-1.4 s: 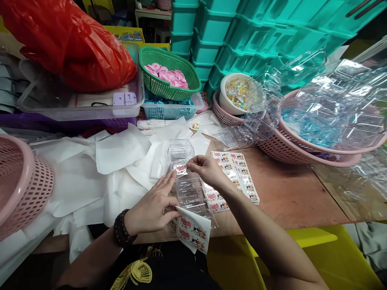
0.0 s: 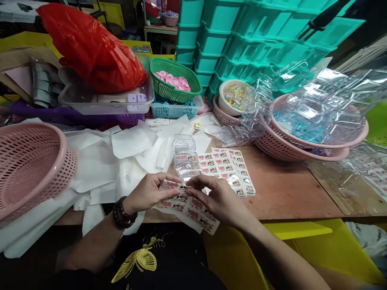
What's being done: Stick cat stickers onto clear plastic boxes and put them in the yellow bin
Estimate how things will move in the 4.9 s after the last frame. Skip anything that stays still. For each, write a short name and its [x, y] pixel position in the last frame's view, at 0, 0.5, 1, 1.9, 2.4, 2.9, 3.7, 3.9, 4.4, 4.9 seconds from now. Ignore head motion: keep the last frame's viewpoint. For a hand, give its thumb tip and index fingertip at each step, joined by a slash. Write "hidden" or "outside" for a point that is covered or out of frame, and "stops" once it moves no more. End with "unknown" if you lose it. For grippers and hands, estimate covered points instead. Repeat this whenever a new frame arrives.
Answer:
partly used cat sticker sheet: [187, 208] [179, 200] [189, 187] [190, 183] [191, 184] [184, 173] [181, 200] [178, 196] [182, 167] [183, 164]
cat sticker: hidden [190, 190] [215, 169] [184, 145] stops
cat sticker: hidden hidden hidden hidden hidden hidden [203, 180] [218, 172] [188, 130] [184, 135]
left hand: [181, 191]/[181, 184] [186, 188]/[184, 188] [185, 169]/[183, 173] [185, 167]/[182, 170] [186, 169]/[181, 173] [174, 157]/[168, 155] [183, 194]/[176, 191] [180, 185]/[174, 185] [180, 155]/[177, 156] [183, 154]/[181, 154]
right hand: [187, 187]/[186, 190] [196, 193]/[185, 198] [199, 163]/[196, 165] [187, 140]/[190, 146] [186, 145]/[192, 144] [200, 167]/[203, 163] [205, 184]/[197, 184] [227, 173]/[223, 171] [189, 131]/[193, 132] [186, 133]/[189, 135]

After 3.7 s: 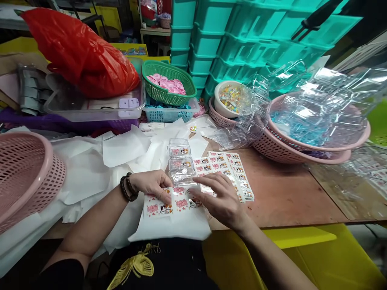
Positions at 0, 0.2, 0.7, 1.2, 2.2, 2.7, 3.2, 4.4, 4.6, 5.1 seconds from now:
partly used cat sticker sheet: [172, 213] [170, 207] [175, 174] [177, 171] [177, 171] [186, 233] [190, 250] [192, 237] [192, 235] [193, 242]
row of nested clear plastic boxes: [182, 169] [182, 169] [182, 169] [182, 169] [182, 169] [182, 169] [182, 169] [186, 177] stops
cat sticker: [195, 190] [209, 184] [182, 134] [179, 139] [181, 142] stops
cat sticker: hidden hidden hidden hidden hidden [193, 200] [193, 222] [204, 191] [204, 192] [211, 188]
left hand: [174, 206]/[168, 201] [172, 196]/[167, 194] [173, 162]/[171, 162] [177, 160]/[175, 161] [177, 160]/[175, 160] [187, 204]/[185, 201] [190, 229]/[188, 222] unknown
right hand: [198, 194]/[189, 194] [219, 184]/[215, 183] [183, 136]/[188, 137] [181, 138]/[185, 140] [181, 159]/[181, 155] [193, 201]/[196, 205] [203, 234]/[194, 238] [191, 194]/[206, 169] [190, 192]/[204, 168] [201, 185]/[209, 173]

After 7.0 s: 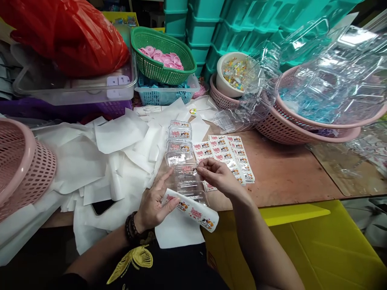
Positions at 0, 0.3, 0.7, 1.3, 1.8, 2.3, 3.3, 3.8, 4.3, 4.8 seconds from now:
partly used cat sticker sheet: [184, 219] [178, 217] [178, 216] [177, 218] [180, 223] [181, 233] [178, 223] [173, 228] [184, 208] [179, 203]
cat sticker: hidden hidden hidden hidden hidden [194, 212] [192, 200] [199, 212] [188, 150] [185, 147]
left hand: [177, 199]/[178, 200] [174, 199]/[176, 197] [176, 198]/[175, 201] [180, 198]/[178, 203] [184, 209]/[179, 177] [183, 212]/[178, 210] [185, 206]/[179, 206] [177, 203]/[167, 205] [184, 187]/[180, 187] [180, 185]/[176, 186]
right hand: [196, 166]/[200, 170] [192, 167]/[197, 171] [191, 168]/[197, 171] [194, 168]/[204, 165] [195, 205]/[198, 208] [200, 209]/[201, 204] [202, 197]/[202, 195] [224, 200]/[218, 201] [193, 153]/[188, 128] [193, 146]/[186, 122]

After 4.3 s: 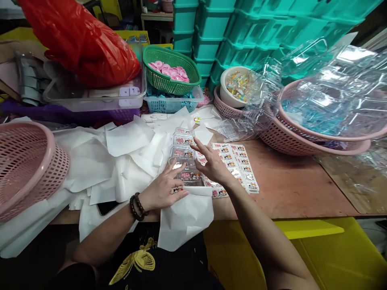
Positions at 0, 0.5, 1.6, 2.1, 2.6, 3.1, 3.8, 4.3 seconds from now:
partly used cat sticker sheet: [185, 213] [181, 210] [180, 210] [180, 211] [180, 212] [177, 209] [184, 246] [177, 249]
row of nested clear plastic boxes: [185, 161] [185, 161] [185, 161] [185, 161] [185, 161] [185, 161] [186, 172] [185, 166]
cat sticker: [191, 156] [188, 154] [179, 160] [179, 159] [180, 160] stops
left hand: [186, 193]/[182, 193] [182, 190]/[178, 192] [174, 191]/[172, 195] [174, 191]/[173, 194] [175, 192]/[174, 193] [174, 190]/[171, 194] [174, 223]/[171, 226] [166, 227]/[162, 230]
right hand: [196, 160]/[192, 136] [196, 153]/[190, 130] [182, 153]/[186, 154] [181, 153]/[185, 154] [182, 155]/[184, 155] [191, 155]/[194, 151] [200, 201]/[199, 192] [190, 209]/[189, 192]

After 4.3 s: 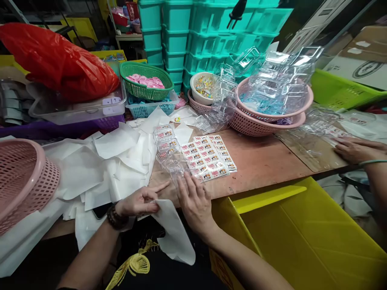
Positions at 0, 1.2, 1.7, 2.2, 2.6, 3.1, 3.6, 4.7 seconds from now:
partly used cat sticker sheet: [174, 230] [169, 231] [94, 152] [119, 144] stops
full cat sticker sheet: [196, 162] [196, 162] [196, 162] [196, 162] [196, 162] [196, 162] [196, 162] [206, 192]
cat sticker: hidden [166, 198] [207, 168] [182, 166] [178, 168] [178, 168] [178, 171] hidden
left hand: [160, 207]/[157, 213] [171, 205]/[173, 205] [90, 147]/[83, 147] [155, 172]/[149, 155] [164, 172]/[162, 165] [166, 170]/[165, 165] [173, 171]/[169, 164] [197, 180]/[194, 168]
right hand: [180, 192]/[176, 176] [178, 199]/[176, 198] [216, 174]/[215, 173] [183, 162]/[190, 166] [178, 164]/[185, 168] [178, 164]/[186, 167] [178, 168]/[185, 170] [225, 188]/[221, 178]

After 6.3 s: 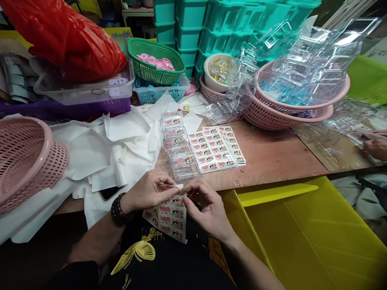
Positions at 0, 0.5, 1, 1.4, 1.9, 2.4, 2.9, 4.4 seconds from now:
full cat sticker sheet: [169, 216] [171, 205] [167, 218] [174, 211] [176, 205] [181, 204] [183, 215] [180, 201]
cat sticker: [180, 192] [172, 210] [191, 184] [190, 182] [188, 183] [189, 181] [189, 181] hidden
cat sticker: hidden hidden hidden hidden hidden [164, 195] hidden [170, 223]
left hand: [178, 190]/[176, 192] [176, 183]/[172, 192] [169, 191]/[170, 199] [174, 194]/[185, 190] [176, 193]/[187, 183] [179, 214]/[178, 179] [175, 208]/[178, 210] [179, 194]/[173, 200]
right hand: [184, 195]/[184, 194] [183, 219]/[170, 226] [198, 178]/[203, 181] [196, 176]/[200, 179] [196, 177]/[204, 173] [193, 199]/[195, 178] [181, 207]/[188, 214] [185, 234]/[174, 242]

